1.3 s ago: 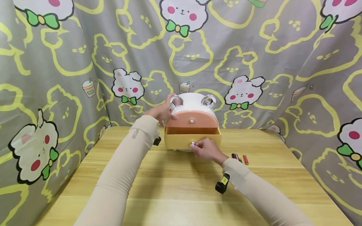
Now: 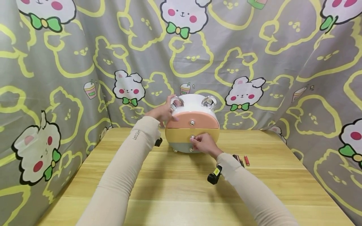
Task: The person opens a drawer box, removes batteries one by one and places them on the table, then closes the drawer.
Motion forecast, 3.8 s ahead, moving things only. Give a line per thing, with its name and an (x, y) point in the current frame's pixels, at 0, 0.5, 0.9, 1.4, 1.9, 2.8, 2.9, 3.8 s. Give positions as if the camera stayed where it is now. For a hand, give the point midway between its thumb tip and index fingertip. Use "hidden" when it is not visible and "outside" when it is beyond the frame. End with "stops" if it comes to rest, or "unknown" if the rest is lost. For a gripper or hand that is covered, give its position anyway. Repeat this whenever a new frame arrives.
right hand: (192, 143) (192, 143) (192, 148) (191, 155) (189, 153) (188, 154) (188, 155) (189, 161)

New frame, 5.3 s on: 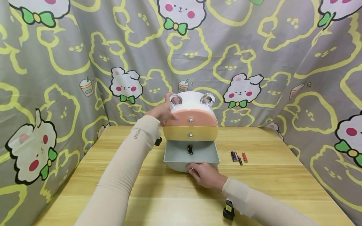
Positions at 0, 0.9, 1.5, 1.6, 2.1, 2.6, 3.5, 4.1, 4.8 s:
right hand: (189, 173) (188, 180) (188, 183) (188, 183) (186, 180) (184, 165) (192, 157) stops

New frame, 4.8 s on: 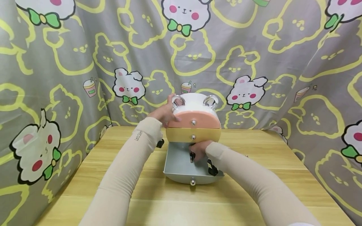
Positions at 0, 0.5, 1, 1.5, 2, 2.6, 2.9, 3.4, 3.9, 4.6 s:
black battery: (193, 156) (194, 156) (196, 156) (198, 155) (202, 154) (207, 150) (210, 148) (218, 148) (226, 149) (233, 153)
right hand: (196, 159) (198, 159) (200, 162) (203, 160) (202, 158) (207, 154) (210, 152) (217, 150) (228, 152) (233, 156)

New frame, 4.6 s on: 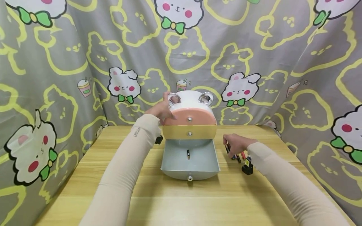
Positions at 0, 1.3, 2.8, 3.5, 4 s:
black battery: (228, 149) (231, 158) stops
right hand: (228, 152) (233, 161) stops

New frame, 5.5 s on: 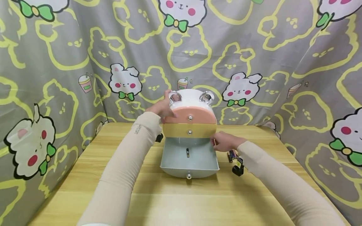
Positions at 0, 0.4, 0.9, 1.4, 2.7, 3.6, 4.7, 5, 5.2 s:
slim black and gold battery: (188, 153) (188, 153) (188, 153) (188, 153) (188, 152) (188, 150) (196, 142) (201, 141) (206, 139)
right hand: (216, 148) (210, 148) (201, 150) (191, 153) (190, 157) (190, 156) (196, 149) (201, 146) (206, 145)

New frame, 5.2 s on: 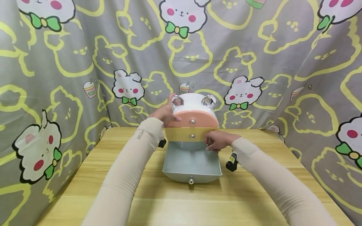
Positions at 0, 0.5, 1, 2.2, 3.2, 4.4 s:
slim black and gold battery: (208, 143) (218, 142) (234, 144) (251, 160) (252, 163) (250, 163)
right hand: (208, 149) (218, 147) (233, 150) (251, 162) (251, 162) (192, 192)

